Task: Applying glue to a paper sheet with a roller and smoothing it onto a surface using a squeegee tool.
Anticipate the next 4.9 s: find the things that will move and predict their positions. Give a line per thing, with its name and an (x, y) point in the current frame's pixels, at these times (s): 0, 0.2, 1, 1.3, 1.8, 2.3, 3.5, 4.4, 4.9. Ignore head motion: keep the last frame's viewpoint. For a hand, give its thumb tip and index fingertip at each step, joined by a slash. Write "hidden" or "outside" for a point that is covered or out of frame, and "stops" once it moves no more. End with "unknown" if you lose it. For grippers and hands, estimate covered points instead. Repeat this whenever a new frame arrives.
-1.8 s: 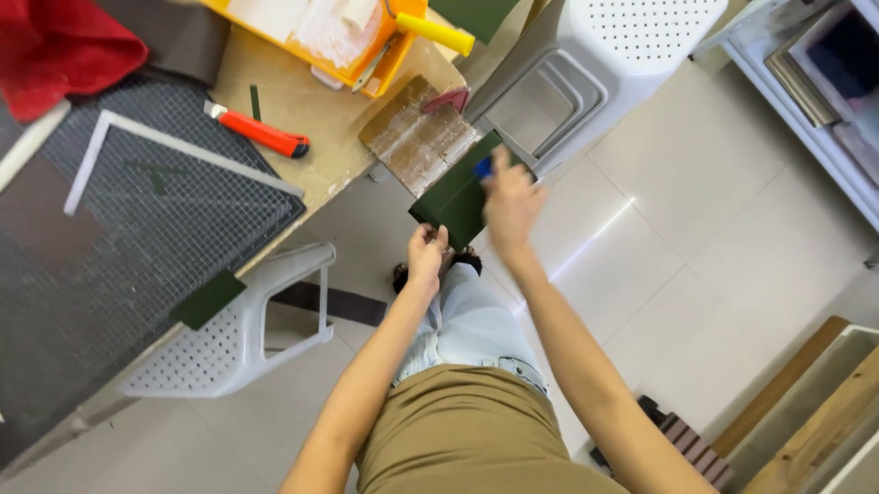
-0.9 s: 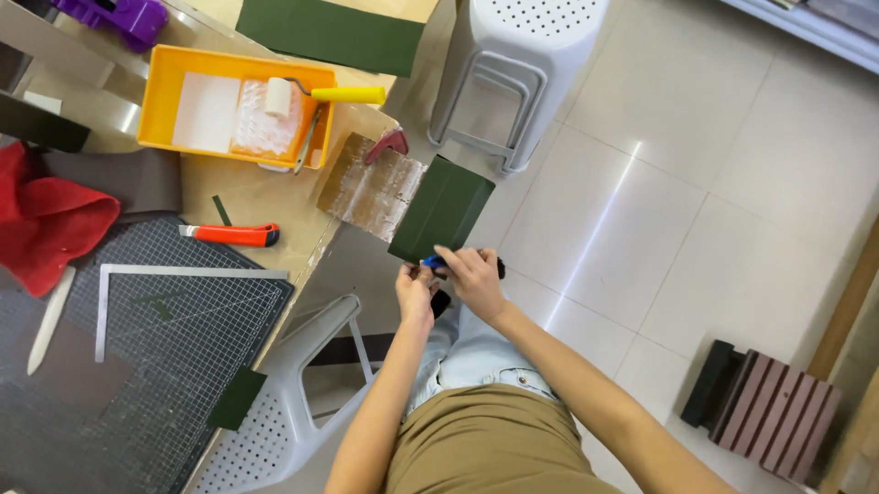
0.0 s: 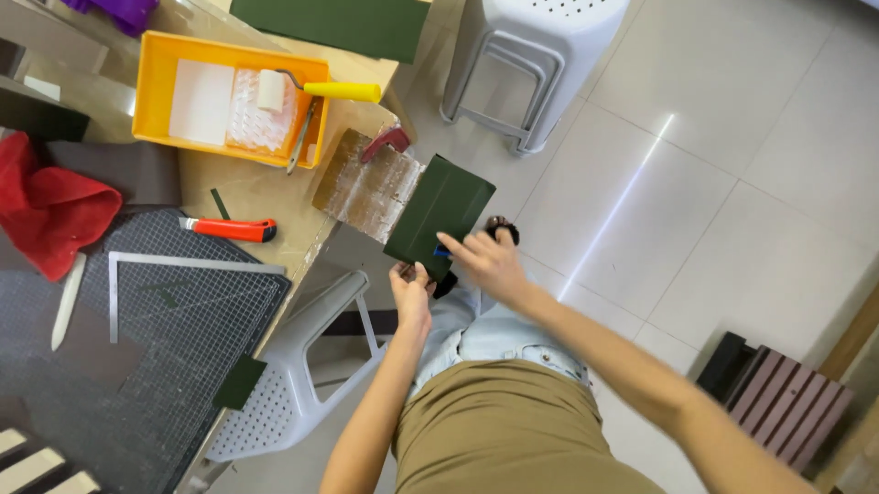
blue and black squeegee: (444, 251) (456, 221) (411, 256) (407, 262) (405, 260) (411, 270) hidden (449, 189) (479, 161)
left hand: (418, 260)/(409, 260) (418, 260)/(409, 260) (418, 258)/(413, 259) (421, 259)/(415, 259) (418, 257)/(412, 258) (435, 262)/(416, 256) (462, 213)/(403, 140) (461, 216)/(407, 144) (455, 212)/(400, 157)
right hand: (452, 256)/(441, 235) (463, 229)/(458, 204) (422, 261)/(411, 241) (424, 271)/(408, 245) (412, 260)/(397, 249) (419, 265)/(399, 260) (444, 171)/(435, 165) (450, 185)/(439, 179) (479, 167)/(463, 157)

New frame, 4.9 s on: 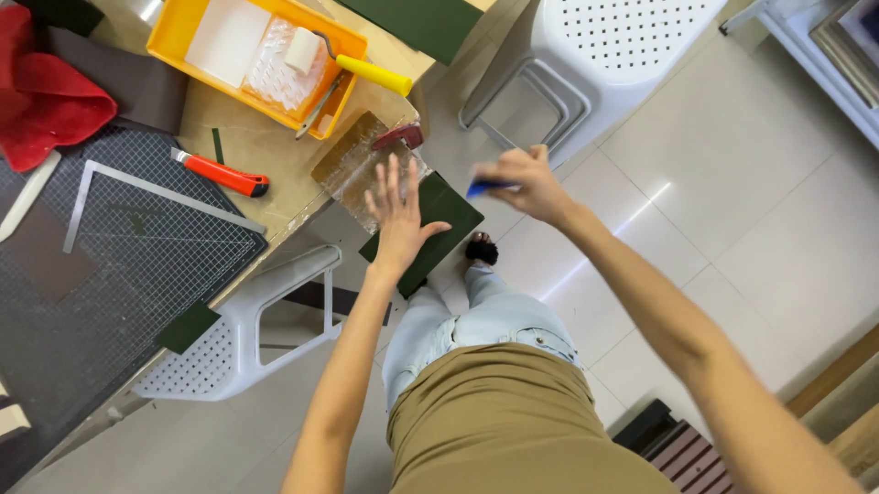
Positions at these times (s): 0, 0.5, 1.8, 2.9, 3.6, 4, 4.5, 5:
blue and black squeegee: (488, 187) (492, 223) (471, 194) (408, 263) (483, 219) (506, 212) (496, 260) (460, 289)
left hand: (451, 226)/(414, 160) (440, 271)/(397, 230) (433, 269)/(389, 226) (431, 278)/(389, 230) (432, 276)/(387, 226) (432, 277)/(391, 226) (429, 285)/(369, 234) (390, 248)/(382, 241)
right hand: (485, 193)/(473, 179) (474, 204)/(481, 220) (472, 197)/(469, 175) (422, 267)/(410, 256) (475, 217)/(493, 203) (498, 208)/(522, 198) (485, 221)/(487, 259) (442, 258)/(445, 276)

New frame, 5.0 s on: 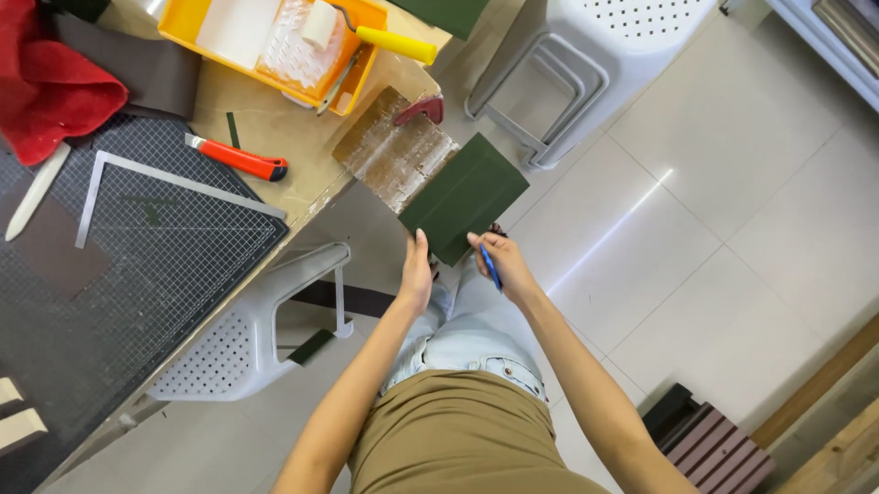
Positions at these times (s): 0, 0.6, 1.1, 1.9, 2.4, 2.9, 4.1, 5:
dark green paper-covered box: (463, 199) (467, 183) (453, 200) (479, 202) (364, 151) (194, 76) (49, 105) (49, 105)
blue and black squeegee: (490, 266) (416, 224) (478, 158) (542, 205) (556, 159) (572, 104) (285, 142) (285, 142)
shallow white box with green lining: hidden hidden hidden outside outside outside outside (455, 219)
left hand: (419, 225)/(407, 221) (394, 208)/(438, 208) (410, 204)/(394, 219) (378, 192)/(413, 184) unknown
right hand: (470, 235)/(475, 253) (432, 226)/(430, 197) (479, 168)/(480, 140) (550, 154)/(527, 180) unknown

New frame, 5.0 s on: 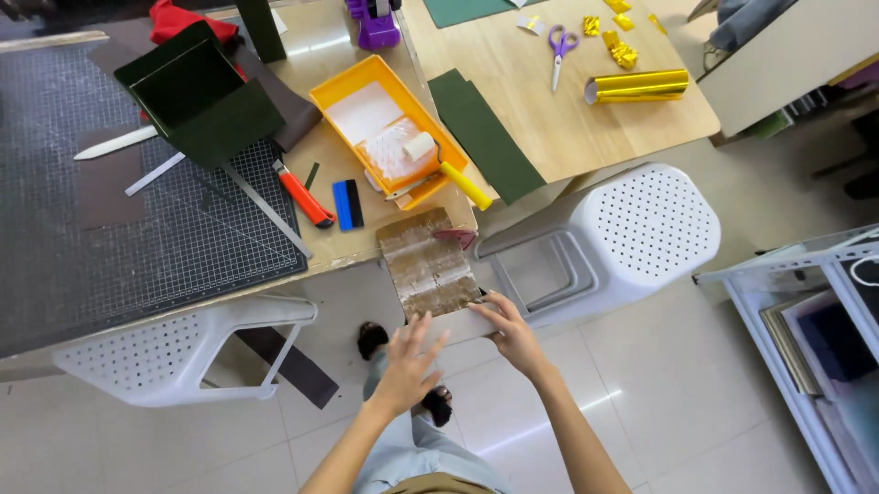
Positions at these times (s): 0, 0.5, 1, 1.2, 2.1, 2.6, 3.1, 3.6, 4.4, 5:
shallow white box with green lining: (453, 327) (462, 318) (444, 312) (444, 312) (447, 309) (462, 320) (455, 317) (446, 327) stops
glue roller with yellow handle: (449, 170) (449, 170) (415, 165) (396, 130) (468, 194) (466, 315) (558, 272) (527, 307) (495, 304) (535, 294)
left hand: (435, 368)/(442, 331) (448, 336)/(450, 293) (419, 223)/(412, 198) (411, 226)/(408, 196) (440, 341)/(403, 303) (447, 339)/(409, 311) (449, 333)/(449, 329) (452, 334)/(473, 328) (453, 334)/(467, 326) (454, 336)/(463, 328)
right hand: (492, 330)/(472, 306) (456, 211)/(453, 182) (425, 175)/(413, 162) (407, 149)/(397, 132) (494, 219)/(489, 205) (494, 311)/(469, 309) (592, 281)/(565, 270) (555, 314)/(533, 310) (521, 306)/(499, 305) (562, 298)/(541, 295)

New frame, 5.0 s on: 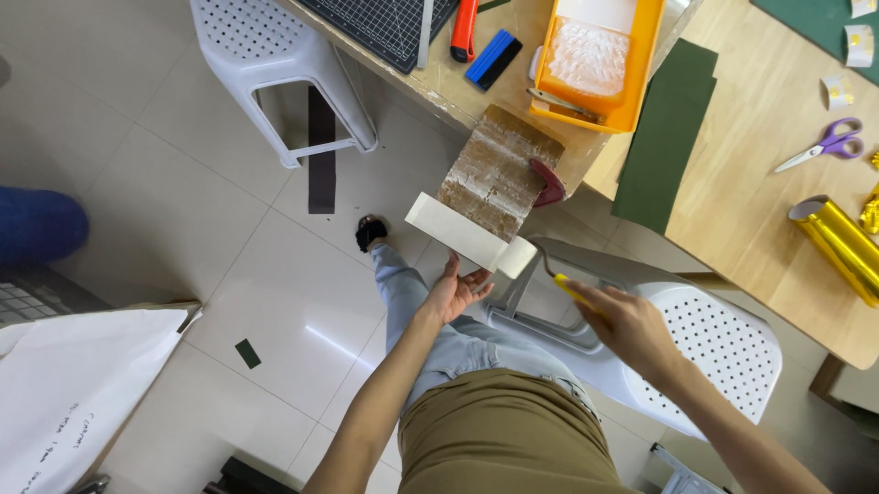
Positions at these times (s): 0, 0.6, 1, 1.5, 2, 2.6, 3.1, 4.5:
shallow white box with green lining: (456, 232) (453, 229) (449, 230) (458, 235) (458, 232) (458, 224) (456, 230) (519, 228)
glue roller with yellow handle: (558, 279) (498, 255) (449, 226) (545, 274) (494, 232) (610, 243) (459, 232) (607, 248)
left hand: (453, 250)/(465, 255) (454, 248)/(475, 259) (453, 247)/(463, 261) (454, 251)/(466, 264) (455, 249)/(464, 263) (434, 225)/(415, 202) (450, 243)/(421, 205) (448, 244)/(425, 204)
right hand: (576, 306)/(562, 284) (524, 286)/(505, 264) (473, 253)/(461, 236) (558, 295)/(544, 274) (514, 253)/(497, 234) (630, 277)/(622, 247) (481, 251)/(470, 237) (630, 274)/(620, 247)

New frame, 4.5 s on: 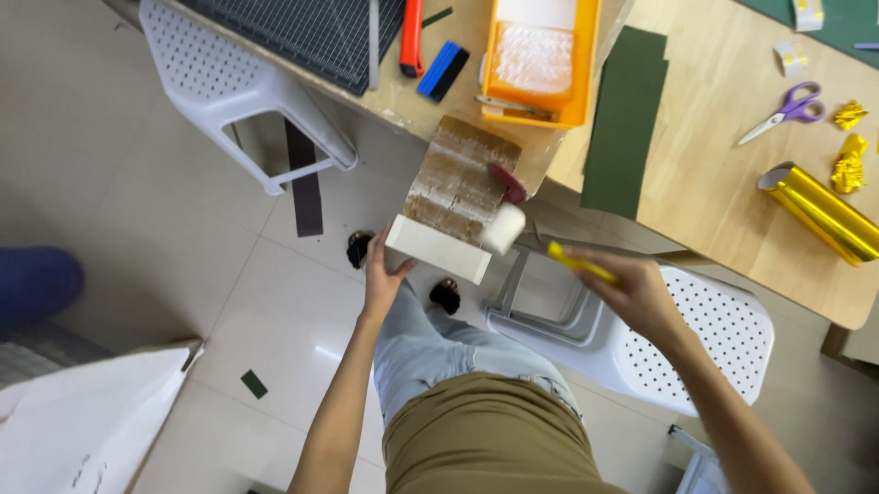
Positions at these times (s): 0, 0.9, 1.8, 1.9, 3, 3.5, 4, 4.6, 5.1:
shallow white box with green lining: (438, 250) (539, 242) (539, 242) (539, 242) (539, 242) (539, 242) (539, 242) (539, 242) hidden
glue roller with yellow handle: (554, 250) (551, 106) stops
long dark green paper sheet: (625, 123) (636, 128) (598, 277) (604, 290) (622, 329) (637, 342) (607, 329) (510, 291) (478, 266)
left hand: (415, 259)/(387, 223) (330, 285)/(335, 289) (534, 215)/(528, 197) (522, 226)/(516, 210) (451, 310)/(458, 322) (455, 333)/(462, 349) (523, 350)/(552, 330) (410, 269)/(404, 260) (382, 240)/(375, 236)
right hand: (576, 273)/(564, 248) (639, 177)/(658, 183) (683, 318)/(666, 293) (694, 327)/(675, 300) (754, 355)/(760, 359) (774, 381)/(774, 404) (679, 382)/(711, 317) (533, 271)/(529, 259) (495, 246)/(497, 239)

